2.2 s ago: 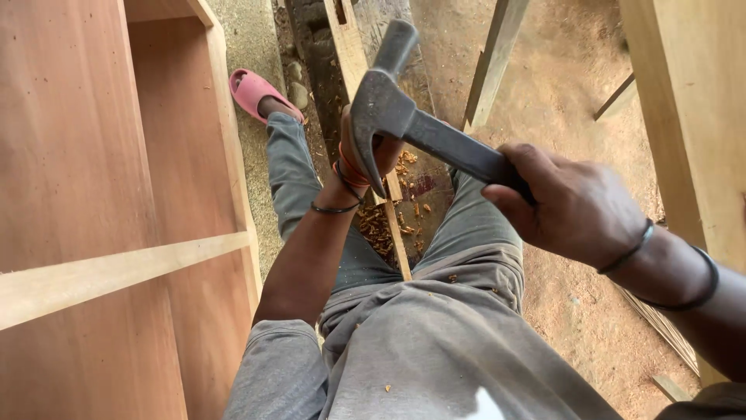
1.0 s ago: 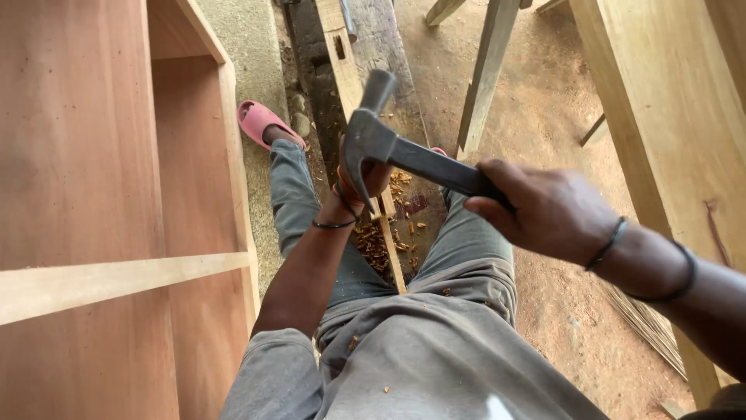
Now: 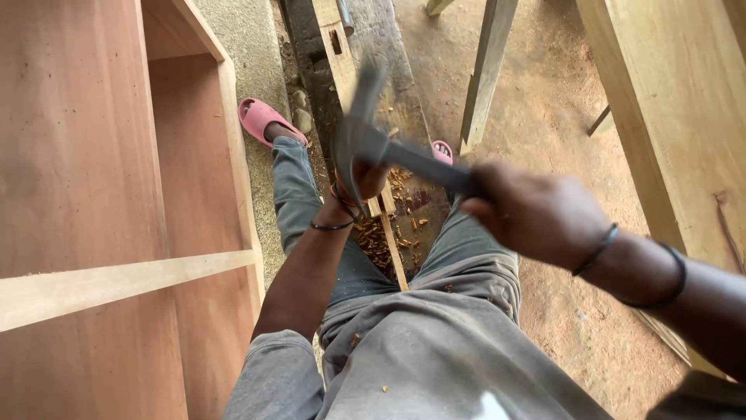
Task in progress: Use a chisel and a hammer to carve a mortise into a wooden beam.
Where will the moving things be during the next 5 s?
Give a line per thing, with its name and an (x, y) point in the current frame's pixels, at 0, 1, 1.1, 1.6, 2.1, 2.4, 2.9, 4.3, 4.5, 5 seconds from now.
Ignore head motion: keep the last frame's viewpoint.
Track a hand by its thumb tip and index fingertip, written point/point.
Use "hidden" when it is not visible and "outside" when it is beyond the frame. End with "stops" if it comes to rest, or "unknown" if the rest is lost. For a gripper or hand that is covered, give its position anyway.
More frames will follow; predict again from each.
claw hammer with black handle: (410, 160) (489, 209) (484, 229) (481, 224) (481, 221) (481, 219) (501, 97) (404, 143) (408, 126) (406, 145)
chisel with metal-capped wooden handle: hidden (360, 114) (354, 82) (338, 74) (339, 80) (352, 85) (365, 133) hidden (352, 142) (365, 170)
left hand: (394, 143)/(384, 149) (387, 101)/(380, 121) (370, 68)/(369, 92) (323, 54)/(351, 83) (344, 69)/(355, 84) (363, 80)/(370, 87) (393, 126)/(382, 129) (383, 124)/(375, 136) (379, 129)/(377, 131) (379, 136)/(377, 136)
right hand: (474, 209)/(489, 175) (495, 237)/(503, 231) (493, 252)/(501, 245) (491, 248)/(498, 239) (490, 246)/(498, 238) (490, 246)/(497, 239) (524, 169)/(532, 149) (467, 188)/(485, 166) (466, 184)/(482, 158) (463, 193)/(479, 164)

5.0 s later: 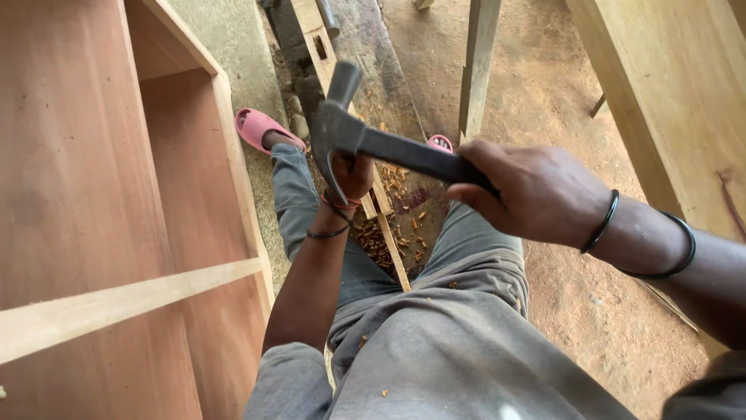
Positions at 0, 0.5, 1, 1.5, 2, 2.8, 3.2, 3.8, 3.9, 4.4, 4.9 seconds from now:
claw hammer with black handle: (394, 149) (397, 160) (426, 160) (491, 228) (490, 222) (491, 220) (478, 174) (414, 129) (436, 95) (410, 134) (411, 146)
chisel with metal-capped wooden handle: (360, 174) (374, 200) (388, 225) (336, 73) (330, 88) (346, 108) (359, 128) (360, 137) (361, 138) (362, 145) hidden
left hand: (371, 139)/(370, 139) (381, 138)/(376, 146) (391, 186)/(393, 187) (350, 67)/(353, 81) (325, 67)/(347, 89) (366, 94)/(365, 103) (381, 113)/(373, 125) (382, 126)/(374, 122) (383, 120)/(376, 127) (382, 130)/(379, 131) (382, 140)/(381, 136)
right hand: (455, 193)/(469, 161) (458, 207)/(464, 167) (470, 208)/(476, 180) (502, 256)/(508, 246) (500, 245)/(502, 234) (496, 242)/(500, 234) (492, 201)/(498, 193) (473, 185)/(481, 155) (490, 165)/(501, 131) (469, 186)/(478, 154) (471, 198)/(489, 169)

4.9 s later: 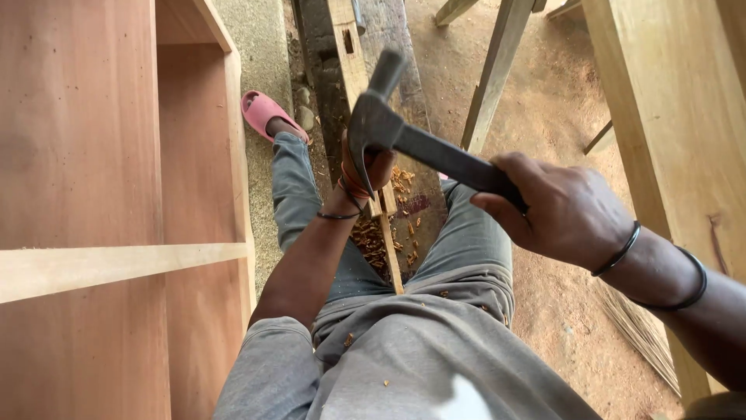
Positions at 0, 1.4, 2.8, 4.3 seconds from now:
claw hammer with black handle: (427, 149) (425, 166) (436, 234) (435, 230)
left hand: (393, 142)/(393, 138) (396, 155)/(390, 143) (410, 276)/(383, 215) (417, 271)/(387, 216)
right hand: (478, 208)/(498, 183) (465, 217)/(473, 186) (435, 251)/(451, 243) (418, 230)/(423, 232)

